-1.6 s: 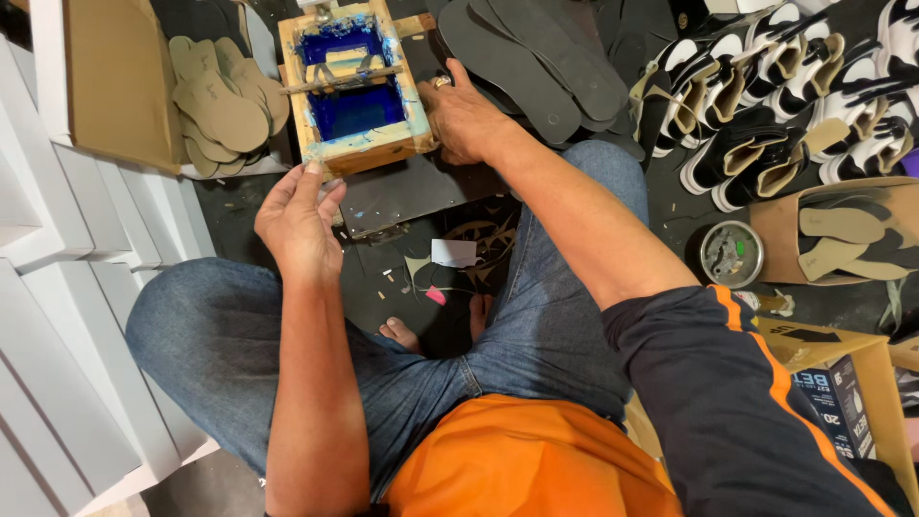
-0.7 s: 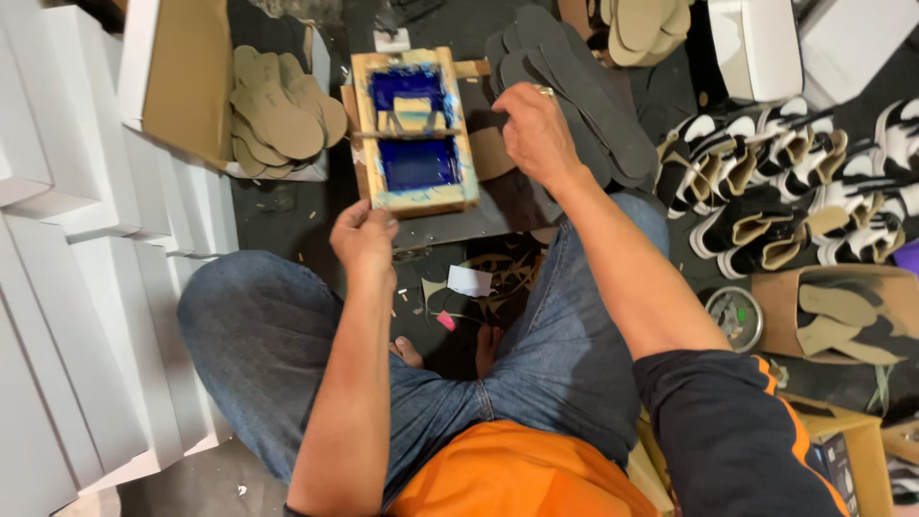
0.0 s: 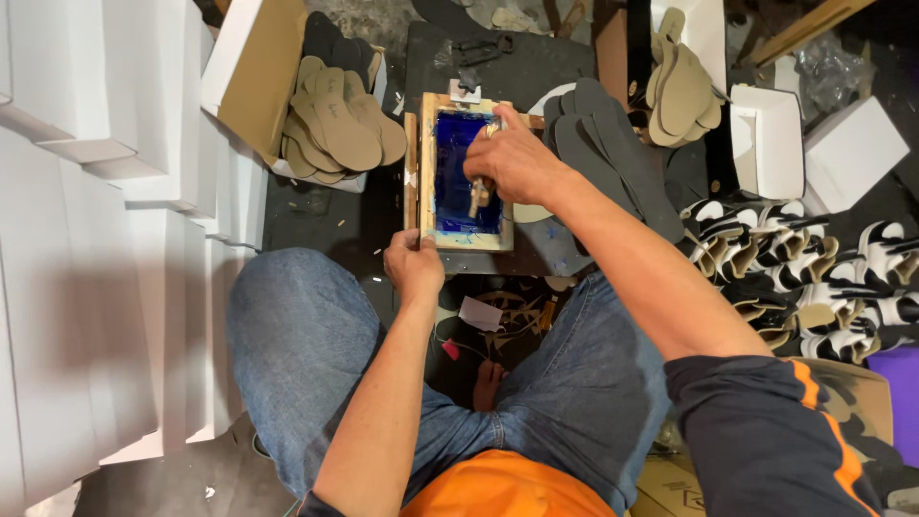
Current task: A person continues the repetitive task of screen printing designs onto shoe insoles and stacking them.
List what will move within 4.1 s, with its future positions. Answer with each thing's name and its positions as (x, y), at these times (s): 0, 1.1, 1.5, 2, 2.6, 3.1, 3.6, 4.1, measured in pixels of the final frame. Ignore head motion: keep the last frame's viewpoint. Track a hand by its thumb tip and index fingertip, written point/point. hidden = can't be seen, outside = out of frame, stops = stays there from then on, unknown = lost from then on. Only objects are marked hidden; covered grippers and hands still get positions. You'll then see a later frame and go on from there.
small wooden squeegee: (480, 187) (452, 179) (453, 163) (481, 151) stops
tan insole with black underside: (528, 210) hidden hidden (527, 201) (532, 262) (544, 236) (363, 120) (331, 120)
left hand: (430, 238)/(420, 233) (431, 236)/(420, 234) (431, 235)/(416, 230) (430, 225)/(415, 220) (429, 225)/(410, 218) (417, 229)/(400, 225) (427, 237)/(411, 228) (432, 235)/(412, 229)
right hand: (500, 168)/(484, 172) (462, 168)/(464, 170) (470, 184)/(461, 156) (530, 222)/(524, 179) (559, 258)/(549, 251) (578, 258)/(573, 243) (410, 146)/(412, 127) (639, 159)/(649, 146)

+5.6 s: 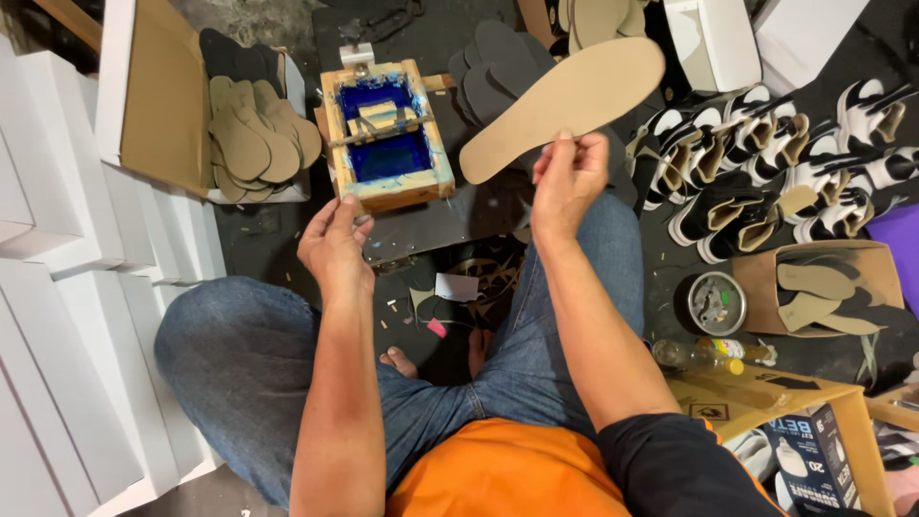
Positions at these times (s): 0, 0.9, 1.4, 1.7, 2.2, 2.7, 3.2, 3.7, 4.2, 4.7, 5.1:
small wooden squeegee: (379, 124) (379, 124) (379, 124) (379, 124) (379, 124) (379, 124) (379, 124) (379, 124) (379, 124) (372, 153) (364, 125)
tan insole with black underside: (563, 106) (480, 150) (496, 160) (478, 167) (473, 168) (474, 171) (475, 172) (472, 174) (451, 183) stops
left hand: (352, 198)/(340, 203) (347, 190)/(338, 195) (346, 192)/(338, 197) (348, 194)/(337, 200) (346, 195)/(337, 200) (348, 195)/(337, 200) (349, 199)/(339, 203) (347, 199)/(337, 203) (361, 220)/(348, 220) (373, 233)/(356, 229) (368, 230)/(358, 229)
right hand: (565, 134)/(561, 141) (478, 169)/(483, 178) (498, 181)/(498, 182) (461, 191)/(461, 190) (449, 193)/(451, 192) (449, 196)/(450, 194) (450, 192)/(451, 194) (462, 195)/(459, 200) (513, 184)/(511, 183) (401, 176)/(375, 147) (398, 130)/(391, 119)

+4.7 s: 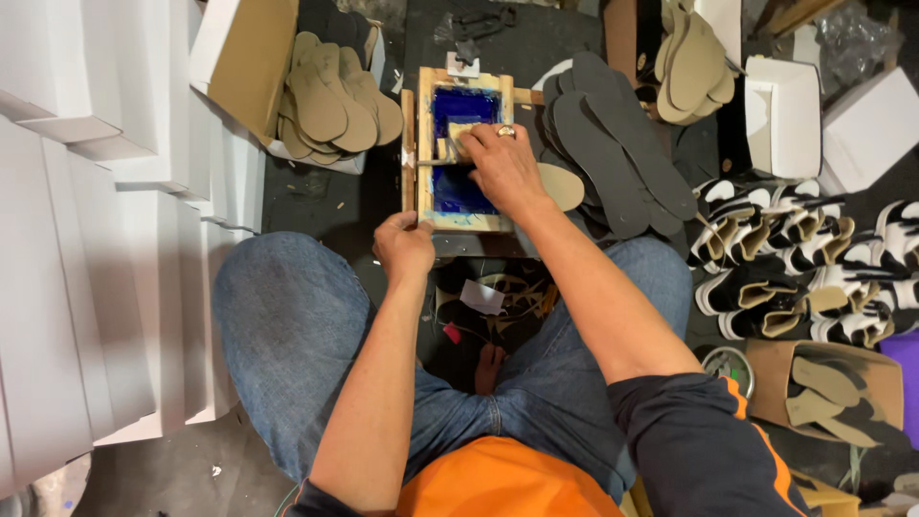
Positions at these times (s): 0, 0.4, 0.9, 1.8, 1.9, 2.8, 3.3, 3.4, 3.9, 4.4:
small wooden squeegee: (459, 146) (457, 117) (459, 183) (478, 180) (462, 154) (494, 140) stops
tan insole with black underside: (557, 187) (557, 187) (557, 187) (557, 187) (557, 187) (537, 195) (601, 208) (614, 206) (662, 198) (670, 204)
left hand: (430, 222)/(414, 214) (430, 219)/(418, 215) (432, 221)/(419, 215) (436, 221)/(421, 218) (434, 223)/(421, 219) (428, 199)/(414, 197) (424, 207)/(413, 204) (423, 209)/(412, 206) (422, 215)/(411, 210) (415, 218)/(403, 211)
right hand: (475, 176)/(461, 141) (485, 131)/(482, 119) (473, 164)/(461, 168) (505, 164)/(486, 164) (499, 146)/(481, 137) (538, 198)/(537, 167) (623, 216)/(622, 198) (640, 222)/(644, 201) (683, 219)/(695, 198) (688, 245)/(701, 229)

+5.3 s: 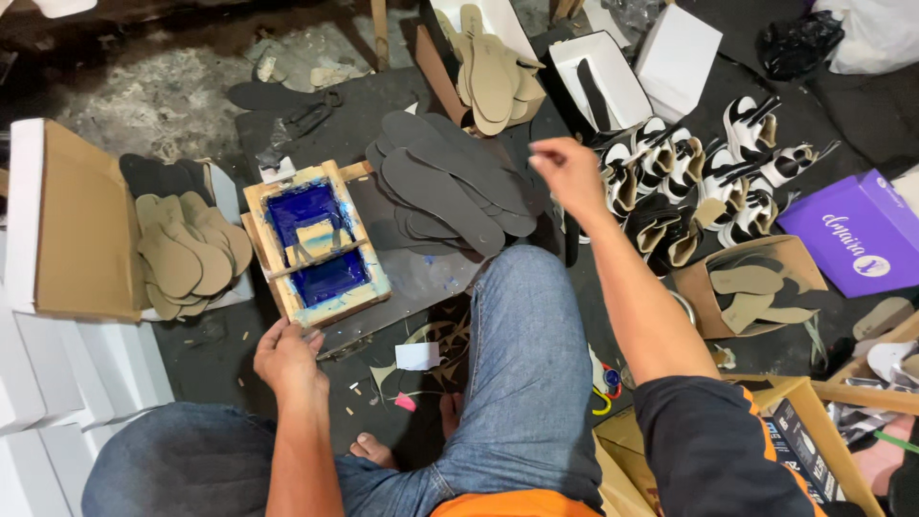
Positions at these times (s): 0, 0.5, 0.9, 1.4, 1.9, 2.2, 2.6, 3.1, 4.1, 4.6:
wooden screen printing frame with blue ink: (316, 244) (311, 248) (308, 239) (300, 236) (299, 234) (297, 235) (297, 234) (297, 235) (316, 252) (309, 250)
small wooden squeegee: (316, 244) (316, 244) (316, 244) (316, 244) (316, 244) (316, 244) (316, 244) (316, 244) (314, 279) (313, 296)
tan insole with black underside: (442, 198) (430, 202) (444, 237) (412, 270) (382, 262) (379, 255) (376, 254) (369, 260) (251, 336) (251, 336)
left hand: (294, 327)/(283, 324) (294, 329)/(282, 326) (277, 314)/(272, 317) (264, 304)/(264, 311) (259, 303)/(262, 302) (257, 303)/(262, 303) (257, 303)/(260, 304) (258, 304)/(261, 304) (306, 328)/(298, 329) (305, 327)/(299, 328)
right hand: (532, 161)/(530, 146) (447, 164)/(449, 164) (404, 241)/(401, 236) (448, 256)/(442, 237) (388, 222)/(383, 222) (388, 214)/(381, 217) (388, 215)/(379, 214) (390, 211)/(387, 204) (324, 250)/(318, 259) (309, 275)/(313, 277)

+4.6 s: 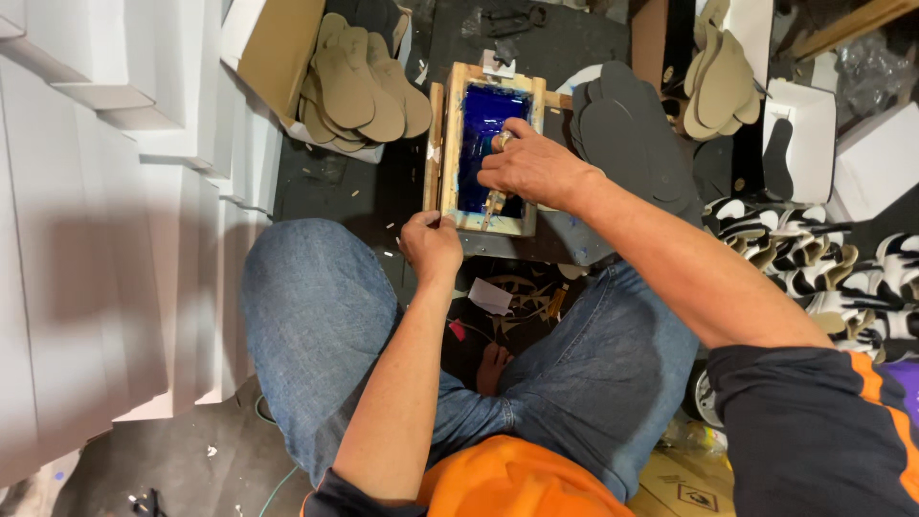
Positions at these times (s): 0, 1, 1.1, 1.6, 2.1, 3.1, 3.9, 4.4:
wooden screen printing frame with blue ink: (491, 149) (495, 152) (497, 152) (508, 145) (505, 146) (506, 144) (510, 142) (503, 141)
small wooden squeegee: (495, 194) (491, 148) (514, 131) stops
tan insole with black underside: (624, 209) (624, 209) (624, 209) (591, 200) (652, 206) (634, 199) (845, 142) (733, 157)
tan insole with black underside: hidden hidden hidden hidden hidden (677, 165) (677, 165) (638, 162)
left hand: (448, 216)/(438, 214) (450, 216)/(440, 212) (450, 212)/(439, 208) (453, 198)/(440, 195) stops
right hand: (500, 173)/(508, 177) (498, 178)/(497, 137) (529, 147)/(530, 120) (571, 187)/(569, 166) (671, 219)/(672, 203) (691, 231)/(695, 214) (865, 192)/(860, 224) (608, 173)/(642, 127)

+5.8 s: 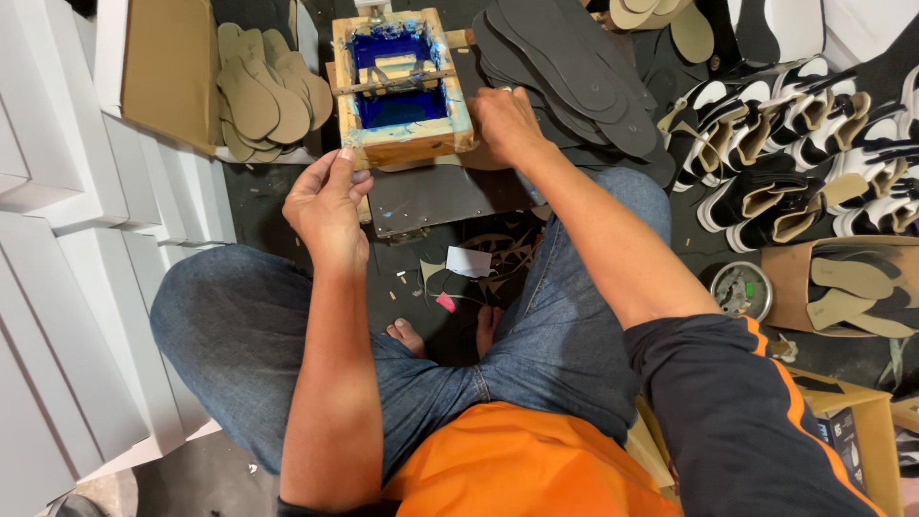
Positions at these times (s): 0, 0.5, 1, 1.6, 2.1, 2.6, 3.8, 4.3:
wooden screen printing frame with blue ink: (401, 86) (400, 85) (401, 87) (403, 106) (405, 117) (407, 117) (397, 117) (400, 119)
small wooden squeegee: (395, 73) (395, 73) (395, 73) (395, 73) (374, 91) (394, 158) (363, 111) (376, 114)
left hand: (346, 151)/(345, 153) (347, 154)/(345, 155) (347, 156)/(344, 157) (366, 186)/(361, 183) (383, 199)/(378, 202) (387, 200)/(376, 200) (380, 202)/(383, 205) (385, 196)/(371, 197)
right hand: (491, 129)/(480, 133) (457, 152)/(465, 132) (457, 150)/(466, 135) (490, 67)/(475, 53) (418, 104)/(405, 87) (416, 139)/(409, 142) (420, 79)/(374, 84) (409, 137)/(386, 110)

